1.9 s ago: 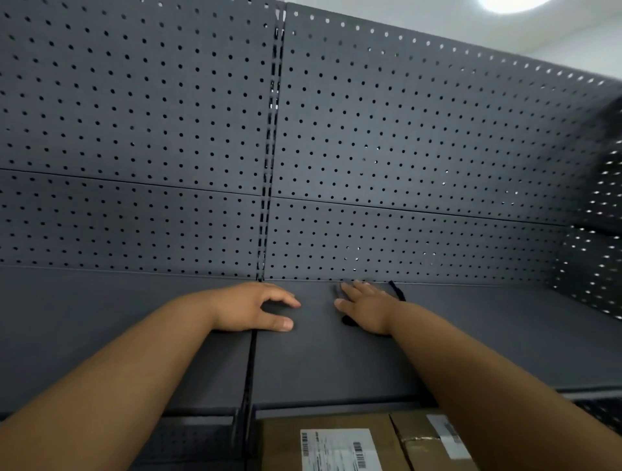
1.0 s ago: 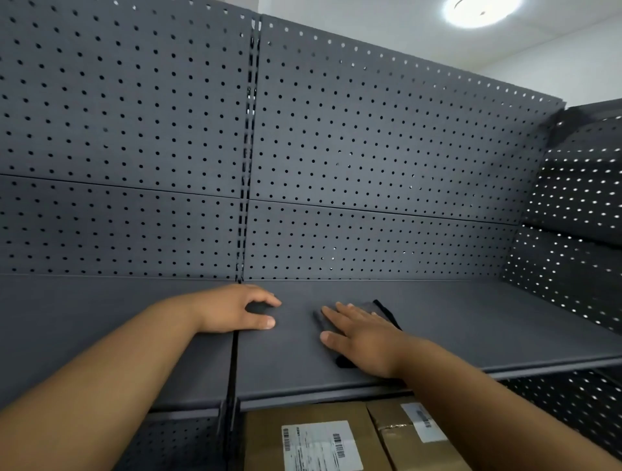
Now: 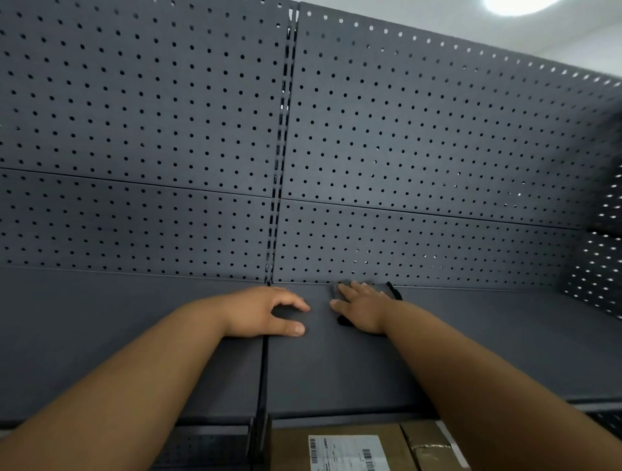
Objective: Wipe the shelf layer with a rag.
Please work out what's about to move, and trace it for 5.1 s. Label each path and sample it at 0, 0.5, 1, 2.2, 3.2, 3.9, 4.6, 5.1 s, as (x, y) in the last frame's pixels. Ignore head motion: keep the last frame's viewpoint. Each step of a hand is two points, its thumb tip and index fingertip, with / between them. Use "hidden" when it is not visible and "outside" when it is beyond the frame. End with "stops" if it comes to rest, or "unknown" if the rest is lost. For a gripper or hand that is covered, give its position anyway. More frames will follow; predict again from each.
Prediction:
dark gray rag with black trim: (366, 304) (383, 339) (392, 356) (364, 314) (357, 311) (356, 314) (363, 348) (343, 301)
left hand: (303, 330)/(311, 307) (302, 331)/(312, 309) (302, 331)/(311, 308) (306, 330)/(312, 307) (290, 329)/(291, 293) stops
right hand: (331, 299)/(340, 282) (344, 337)/(348, 308) (350, 354)/(351, 318) (327, 309)/(336, 288) (321, 307)/(332, 287) (319, 309)/(330, 290) (323, 346)/(329, 311) (308, 296)/(321, 279)

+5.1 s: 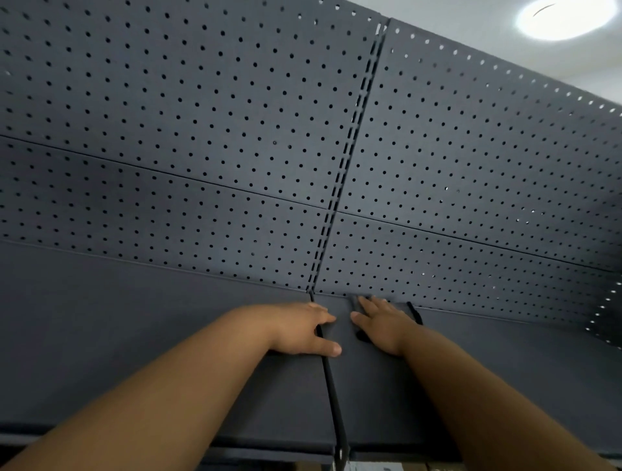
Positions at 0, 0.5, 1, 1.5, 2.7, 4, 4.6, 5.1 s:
dark gray rag with black trim: (384, 320) (388, 330) (412, 386) (403, 370) (382, 346) (360, 316) (373, 372) (359, 338)
left hand: (341, 348)/(337, 311) (339, 349)/(338, 312) (338, 352)/(338, 315) (339, 347)/(326, 306) (336, 349)/(327, 308) (288, 344)/(292, 304) stops
right hand: (350, 312)/(360, 294) (352, 322)/(359, 301) (372, 381)/(373, 340) (363, 365)/(365, 329) (343, 339)/(351, 312) (326, 307)/(338, 290) (334, 361)/(340, 328) (322, 327)/(329, 306)

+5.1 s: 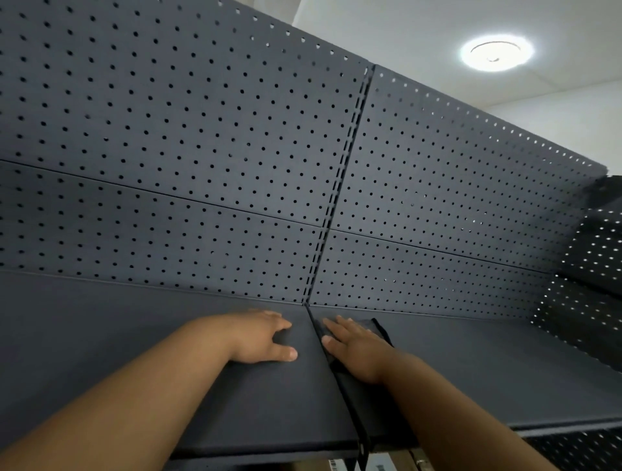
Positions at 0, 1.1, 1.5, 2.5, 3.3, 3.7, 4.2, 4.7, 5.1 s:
dark gray rag with black trim: (356, 344) (369, 384) (374, 396) (327, 339) (329, 371) (312, 325) (310, 340) (311, 391) (304, 357)
left hand: (297, 353)/(293, 317) (296, 355)/(291, 319) (279, 354)/(280, 319) (274, 354)/(279, 319) (210, 349)/(222, 313) stops
right hand: (323, 336)/(325, 316) (333, 378)/(334, 341) (331, 390)/(332, 348) (292, 333)/(300, 310) (288, 366)/(301, 333) (275, 317)/(290, 299) (274, 333)/(288, 309) (267, 385)/(283, 342) (264, 347)/(281, 319)

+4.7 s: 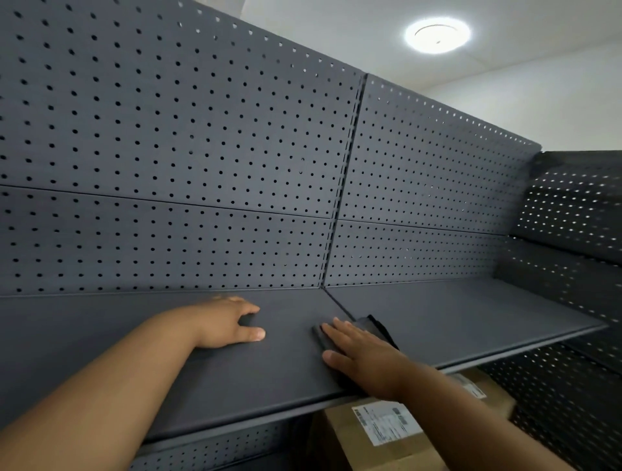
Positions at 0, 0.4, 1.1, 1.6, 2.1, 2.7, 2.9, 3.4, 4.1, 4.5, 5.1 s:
dark gray rag with black trim: (357, 351) (339, 328) (319, 303) (341, 348) (332, 337) (310, 301) (309, 304) (323, 350) (300, 306) (298, 303) (321, 352)
right hand: (324, 352)/(323, 319) (306, 326)/(310, 302) (289, 301)/(297, 284) (308, 348)/(308, 317) (299, 334)/(302, 308) (277, 298)/(288, 282) (276, 301)/(285, 284) (289, 357)/(284, 322) (264, 305)/(273, 287) (264, 301)/(274, 284) (285, 356)/(282, 323)

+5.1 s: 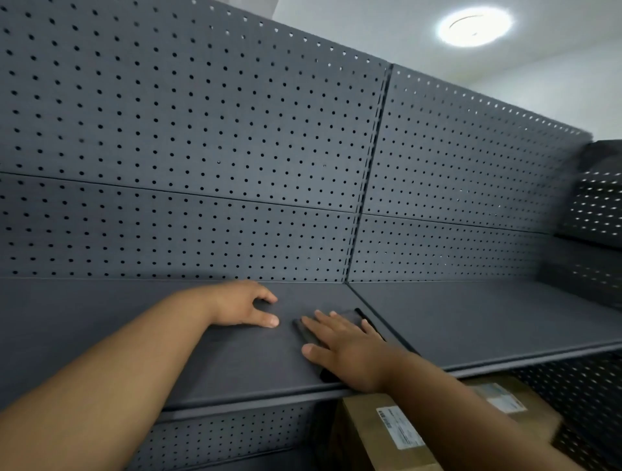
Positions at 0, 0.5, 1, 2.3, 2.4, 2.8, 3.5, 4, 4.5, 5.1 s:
dark gray rag with black trim: (341, 344) (314, 312) (307, 298) (295, 298) (295, 295) (297, 310) (296, 336) (279, 297) (280, 312) (289, 344)
left hand: (278, 324)/(277, 298) (229, 323)/(234, 295) (218, 328)/(229, 300) (211, 326)/(224, 299) (211, 326)/(224, 299) (210, 327)/(224, 301) (209, 328)/(222, 302) stops
right hand: (305, 345)/(303, 314) (280, 307)/(287, 287) (274, 292)/(285, 278) (262, 293)/(273, 277) (263, 291)/(274, 276) (263, 307)/(271, 287) (261, 342)/(264, 308) (244, 293)/(258, 277) (244, 311)/(255, 289) (246, 347)/(253, 312)

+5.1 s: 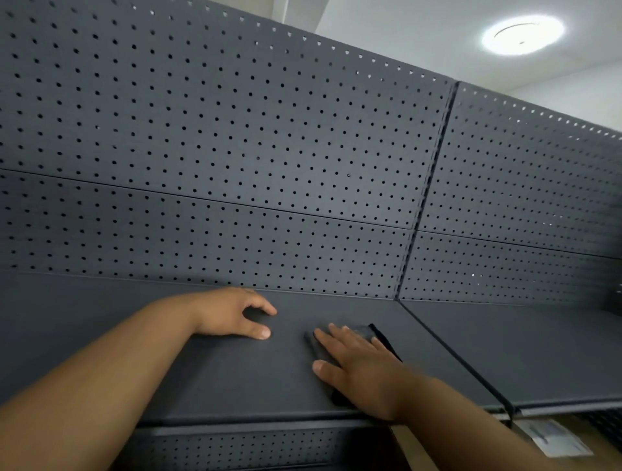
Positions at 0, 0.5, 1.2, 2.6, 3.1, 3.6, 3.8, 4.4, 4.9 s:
dark gray rag with black trim: (354, 361) (320, 307) (340, 359) (320, 316) (322, 366) (311, 319) (309, 305) (309, 336) (310, 356)
left hand: (269, 335)/(278, 311) (269, 332)/(277, 306) (268, 334)/(272, 308) (220, 333)/(233, 308) stops
right hand: (314, 361)/(316, 325) (287, 300)/(299, 284) (298, 357)/(305, 324) (286, 312)/(299, 293) (281, 365)/(291, 328) (276, 314)/(289, 294) (275, 300)/(290, 286) (269, 332)/(281, 307) (266, 354)/(277, 320)

